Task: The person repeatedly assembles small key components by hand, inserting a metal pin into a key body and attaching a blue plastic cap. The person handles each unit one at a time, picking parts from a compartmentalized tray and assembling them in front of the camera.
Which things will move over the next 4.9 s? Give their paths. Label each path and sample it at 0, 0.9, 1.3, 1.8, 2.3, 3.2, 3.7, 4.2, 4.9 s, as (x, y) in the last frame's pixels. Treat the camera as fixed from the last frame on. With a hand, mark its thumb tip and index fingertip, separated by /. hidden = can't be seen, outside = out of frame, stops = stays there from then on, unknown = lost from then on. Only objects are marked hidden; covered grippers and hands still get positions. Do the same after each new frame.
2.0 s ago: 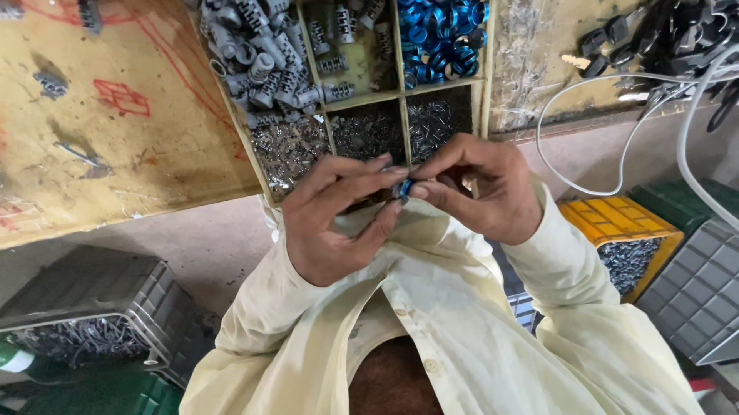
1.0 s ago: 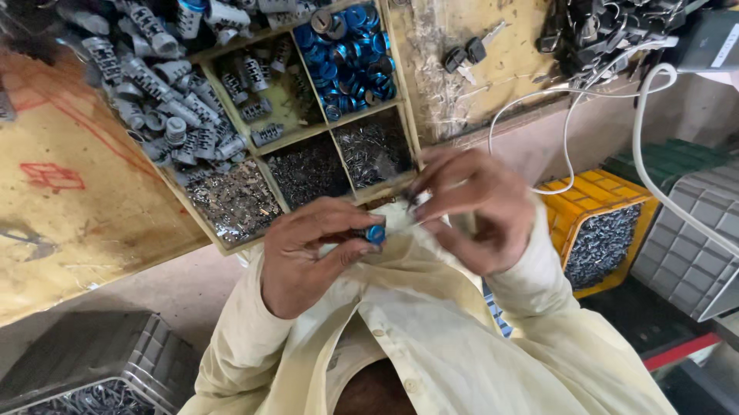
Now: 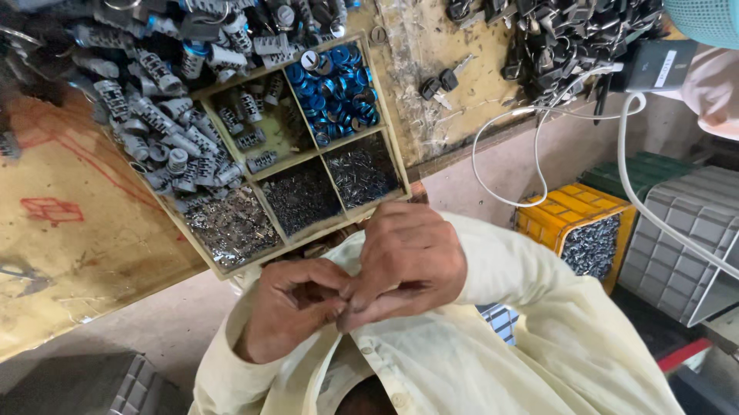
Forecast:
grey lock cylinder with blue cap: (351, 203) (383, 79) stops
black-headed keys on a ring: (369, 182) (391, 100) stops
small metal plate piece: hidden hidden (251, 257) (265, 245) (252, 256) (292, 237) (299, 245) stops
left hand: (345, 306)/(350, 287) (258, 238)/(249, 228) (259, 260)/(240, 253) (262, 249)/(255, 241) (251, 262)/(237, 255) (280, 245)/(283, 227) (289, 252)/(289, 239) stops
right hand: (358, 313)/(361, 285) (408, 148)/(393, 136) (316, 225)/(306, 205) (305, 228)/(304, 209) (302, 236)/(297, 214) (317, 235)/(308, 202) (317, 242)/(293, 216) (315, 250)/(287, 226) (310, 248)/(285, 227)

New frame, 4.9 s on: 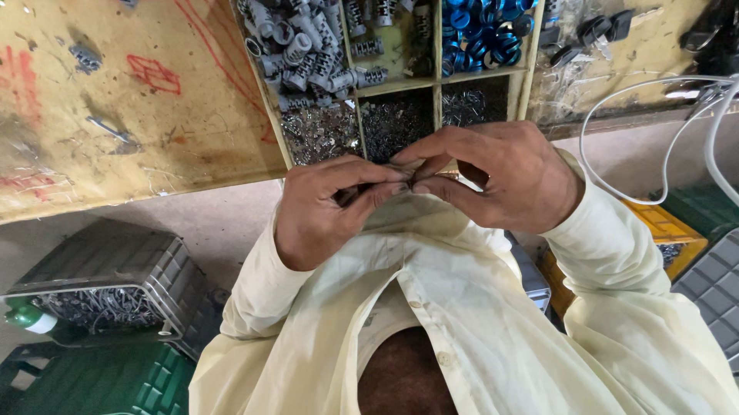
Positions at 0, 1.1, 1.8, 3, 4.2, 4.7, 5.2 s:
small metal plate piece: (409, 182) (405, 176) (398, 180) (413, 172) (388, 185) (428, 178) (446, 151)
left hand: (393, 191)/(396, 176) (391, 188)/(386, 173) (388, 189)/(385, 175) (397, 181)/(402, 160) (383, 190)/(385, 173) (422, 185)/(425, 172) (429, 156)/(442, 152)
right hand: (423, 188)/(405, 156) (416, 186)/(426, 170) (417, 184)/(417, 160) (427, 178)/(430, 168) (478, 141)/(492, 126) (474, 132)/(486, 124) (451, 163)/(475, 149)

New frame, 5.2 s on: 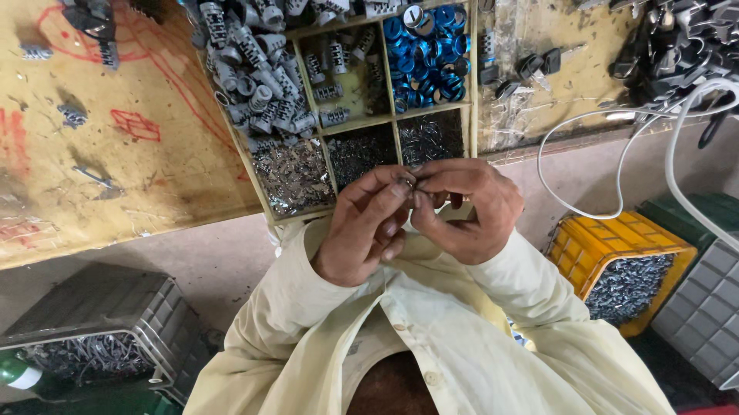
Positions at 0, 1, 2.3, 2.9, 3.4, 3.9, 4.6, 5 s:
grey lock cylinder with blue cap: (488, 46) (488, 46) (488, 46) (488, 46) (488, 46) (488, 46) (432, 208) (421, 138)
black-headed keys on a ring: (488, 75) (488, 75) (488, 75) (488, 75) (488, 75) (488, 75) (461, 193) (445, 167)
grey slotted lock cylinder: hidden (355, 98) (368, 196) (377, 206) (381, 194) (391, 248) (400, 217) (374, 209)
blue cap: hidden hidden hidden hidden (454, 181) (401, 252) (415, 217) (391, 206)
small metal plate piece: (410, 182) (333, 208) hidden hidden hidden hidden hidden hidden
left hand: (395, 188)/(409, 183) (332, 214)/(325, 205) (371, 217)/(358, 198) (371, 230)/(372, 199) (385, 220)/(394, 195) (391, 268)/(390, 239) (403, 232)/(408, 205) (381, 223)/(389, 199)
right hand: (416, 193)/(434, 180) (371, 112)/(364, 86) (394, 199)/(384, 188) (415, 68)/(422, 61) (423, 207)/(422, 199) (414, 250)/(416, 237) (481, 201)/(501, 171) (439, 202)/(465, 175)

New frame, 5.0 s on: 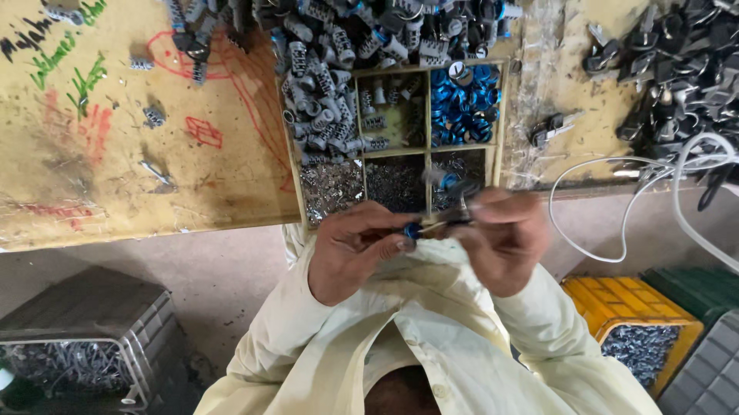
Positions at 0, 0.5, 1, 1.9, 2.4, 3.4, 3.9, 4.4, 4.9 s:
grey lock cylinder with blue cap: (440, 179) (403, 196) (400, 274) hidden hidden hidden hidden hidden hidden
black-headed keys on a ring: (458, 205) (406, 220) (403, 247) hidden hidden hidden hidden hidden hidden
grey slotted lock cylinder: (396, 232) (380, 255) (362, 282) hidden hidden hidden hidden hidden hidden
left hand: (401, 244)/(410, 225) (379, 246)/(387, 232) (354, 285)/(352, 233) (325, 226)/(321, 207) (320, 231)/(329, 214) (326, 245)/(327, 231) (325, 248)/(331, 228) (319, 249)/(331, 225) (318, 243)/(325, 225)
right hand: (454, 230)/(479, 207) (404, 234)/(413, 219) (409, 265)/(398, 244) (373, 225)/(378, 213) (374, 227)/(375, 218) stops

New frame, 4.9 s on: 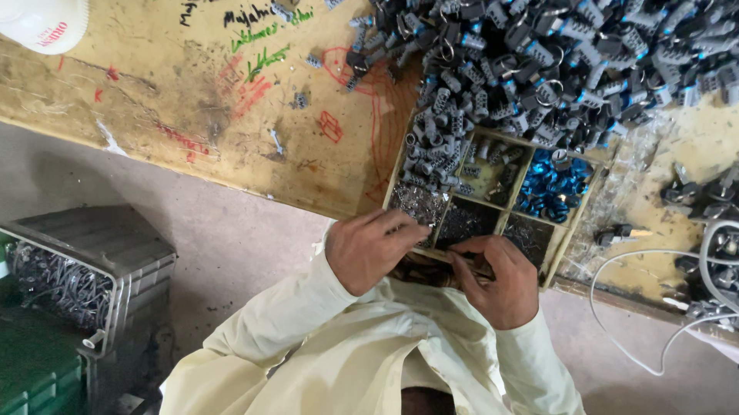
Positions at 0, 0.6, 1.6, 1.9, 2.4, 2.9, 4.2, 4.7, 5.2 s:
small metal plate piece: hidden (435, 218) (475, 245) (476, 257) (476, 259) (473, 258) (485, 259) (492, 264) (486, 259)
left hand: (409, 242)/(425, 229) (425, 226)/(431, 211) (461, 243)/(468, 228) (464, 255)/(475, 248) (464, 258)/(471, 251) (462, 257)/(467, 250) (477, 265)/(483, 256) (481, 263)/(489, 266) (475, 265)/(477, 262)
right hand: (453, 256)/(462, 247) (456, 254)/(464, 246) (488, 257)/(492, 252) (490, 261)/(494, 256) (488, 262)/(492, 259) (484, 264)/(484, 260) (533, 267)/(538, 259) (498, 275)/(514, 274) (486, 272)/(505, 269)

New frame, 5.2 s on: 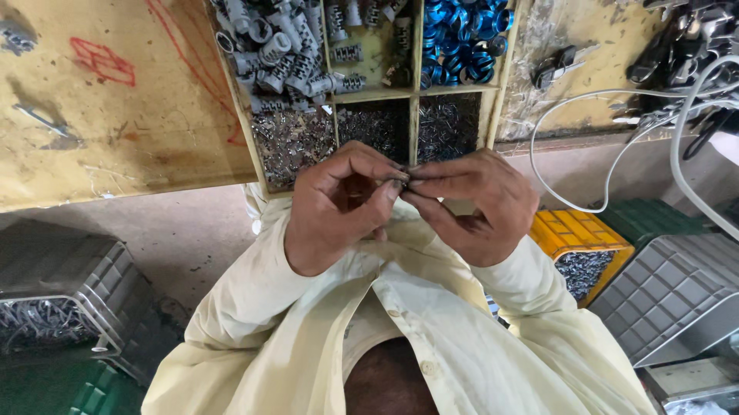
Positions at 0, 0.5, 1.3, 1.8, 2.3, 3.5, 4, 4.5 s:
grey slotted lock cylinder: (346, 53) (346, 53) (391, 173) (412, 191) (398, 196) (406, 187) (383, 190) (408, 190)
small metal plate piece: (403, 179) (349, 179) (375, 201) (412, 241) (385, 198) hidden hidden hidden
left hand: (393, 193)/(395, 185) (341, 193)/(345, 179) (361, 213)/(353, 194) (398, 250)/(403, 235) (378, 211)/(365, 196) (400, 212)/(400, 183) (377, 214)/(382, 183) (399, 214)/(410, 182)
right hand: (409, 194)/(430, 187) (384, 95)/(384, 76) (409, 188)/(400, 164) (425, 214)/(423, 174) (412, 197)/(409, 178) (413, 191)/(418, 168) (465, 64)/(473, 59) (472, 60)/(474, 60)

